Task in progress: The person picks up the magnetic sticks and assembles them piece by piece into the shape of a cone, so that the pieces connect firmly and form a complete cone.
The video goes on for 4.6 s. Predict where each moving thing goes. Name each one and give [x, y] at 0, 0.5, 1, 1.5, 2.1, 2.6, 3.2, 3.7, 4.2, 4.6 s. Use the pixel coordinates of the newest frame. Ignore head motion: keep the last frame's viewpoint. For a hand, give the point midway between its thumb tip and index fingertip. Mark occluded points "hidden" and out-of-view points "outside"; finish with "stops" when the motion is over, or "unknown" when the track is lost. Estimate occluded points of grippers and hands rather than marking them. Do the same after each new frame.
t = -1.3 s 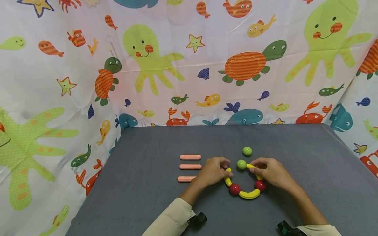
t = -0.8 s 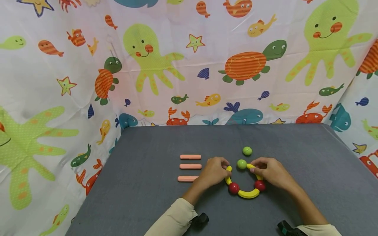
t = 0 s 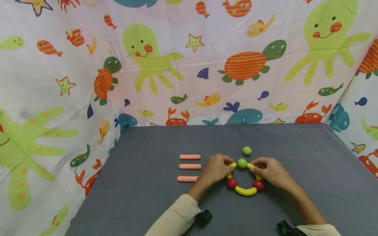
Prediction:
pink magnetic stick: [188, 179] [188, 179] [188, 179] [188, 179] [189, 181] [190, 180] [201, 167] [212, 159] [222, 156] [230, 152]
green magnetic ball: [242, 163] [242, 163] [242, 163] [242, 164] [249, 168] [257, 172] [258, 177] [253, 179] stops
red magnetic ball: [232, 184] [232, 183] [232, 183] [232, 183] [230, 179] [233, 172] [235, 164] stops
red magnetic ball: [258, 186] [258, 185] [258, 185] [258, 185] [255, 193] [250, 194] [236, 187] [229, 184] stops
curved yellow magnetic stick: [230, 169] [232, 169] [231, 169] [231, 169] [236, 168] [245, 166] [248, 166] [245, 166] stops
curved yellow magnetic stick: [246, 192] [246, 191] [246, 191] [246, 191] [239, 191] [235, 185] [229, 174] [225, 171] stops
curved yellow magnetic stick: [253, 169] [253, 169] [256, 173] [256, 175] [259, 181] [262, 186] [252, 189] [243, 189] stops
left hand: [235, 165] [236, 165] [227, 167] [202, 170] [190, 177] [191, 177] [203, 169] [215, 162] [225, 159] [233, 156]
right hand: [250, 168] [249, 168] [247, 163] [241, 163] [247, 166] [254, 170] [255, 175] [252, 177] stops

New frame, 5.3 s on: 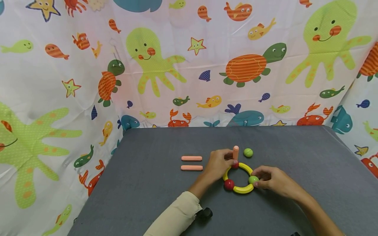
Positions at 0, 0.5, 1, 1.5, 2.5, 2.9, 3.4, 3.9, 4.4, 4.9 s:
pink magnetic stick: [236, 153] [235, 154] [236, 153] [245, 152] stops
pink magnetic stick: [191, 168] [191, 168] [191, 168] [193, 168] [194, 168] [195, 163] [204, 158] [216, 157] [225, 156] [225, 158]
green magnetic ball: [253, 180] [253, 180] [254, 179] [258, 182] [245, 185] stops
red magnetic ball: [234, 165] [234, 165] [235, 163] [243, 162] stops
red magnetic ball: [229, 185] [229, 185] [231, 183] [232, 179] [222, 171] stops
curved yellow magnetic stick: [246, 168] [246, 168] [247, 166] [254, 168] [249, 171] stops
curved yellow magnetic stick: [225, 174] [225, 174] [226, 170] [232, 166] [231, 161] stops
curved yellow magnetic stick: [243, 190] [243, 190] [245, 188] [245, 187] [230, 183] stops
left hand: [238, 157] [230, 159] [214, 161] [201, 162] [195, 166] [197, 163] [207, 161] [219, 161] [228, 161] [228, 163]
right hand: [252, 180] [252, 179] [253, 177] [256, 180] [244, 185] stops

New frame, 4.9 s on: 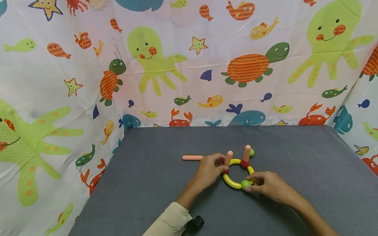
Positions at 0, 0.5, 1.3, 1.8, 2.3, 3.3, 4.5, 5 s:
pink magnetic stick: [247, 153] [247, 153] [247, 153] [249, 158] [254, 162] [253, 172] stops
pink magnetic stick: [228, 159] [228, 159] [227, 159] [229, 160] [233, 159] [237, 158] stops
green magnetic ball: [246, 185] [246, 186] [246, 185] [246, 187] [244, 189] [227, 183] stops
red magnetic ball: [245, 164] [245, 164] [245, 163] [247, 165] [253, 170] [252, 180] stops
red magnetic ball: [226, 171] [226, 171] [225, 170] [225, 170] [228, 167] [235, 163] stops
curved yellow magnetic stick: [251, 170] [251, 170] [251, 170] [253, 178] [255, 184] [241, 190] [237, 189] [237, 189]
curved yellow magnetic stick: [234, 161] [234, 161] [234, 161] [236, 162] [242, 164] [245, 167] stops
curved yellow magnetic stick: [231, 183] [231, 183] [231, 183] [231, 183] [231, 182] [225, 173] [225, 168] [225, 168]
left hand: [229, 163] [229, 163] [227, 168] [228, 168] [232, 166] [237, 161] [205, 155] [194, 157]
right hand: [245, 185] [245, 185] [246, 163] [246, 165] [251, 169] [250, 181] stops

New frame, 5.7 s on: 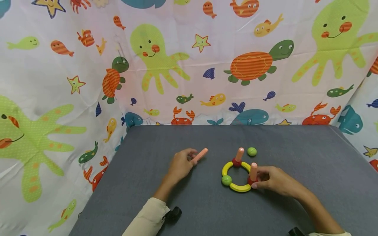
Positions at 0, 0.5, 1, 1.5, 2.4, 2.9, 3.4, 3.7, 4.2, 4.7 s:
pink magnetic stick: [200, 155] [215, 159] [227, 165] [229, 167] stops
left hand: [199, 156] [216, 164] [230, 169] [232, 171] stops
right hand: [251, 181] [251, 181] [251, 181] [251, 181] [256, 170] [253, 149] [249, 153] [252, 153] [254, 151] [254, 148]

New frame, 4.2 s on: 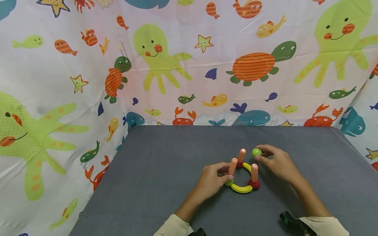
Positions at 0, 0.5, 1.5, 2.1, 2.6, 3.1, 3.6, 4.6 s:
green magnetic ball: [256, 153] [256, 149] [246, 149] [242, 153] stops
right hand: [256, 152] [255, 149] [247, 149] [243, 153] [242, 155] [252, 159] [253, 170] unknown

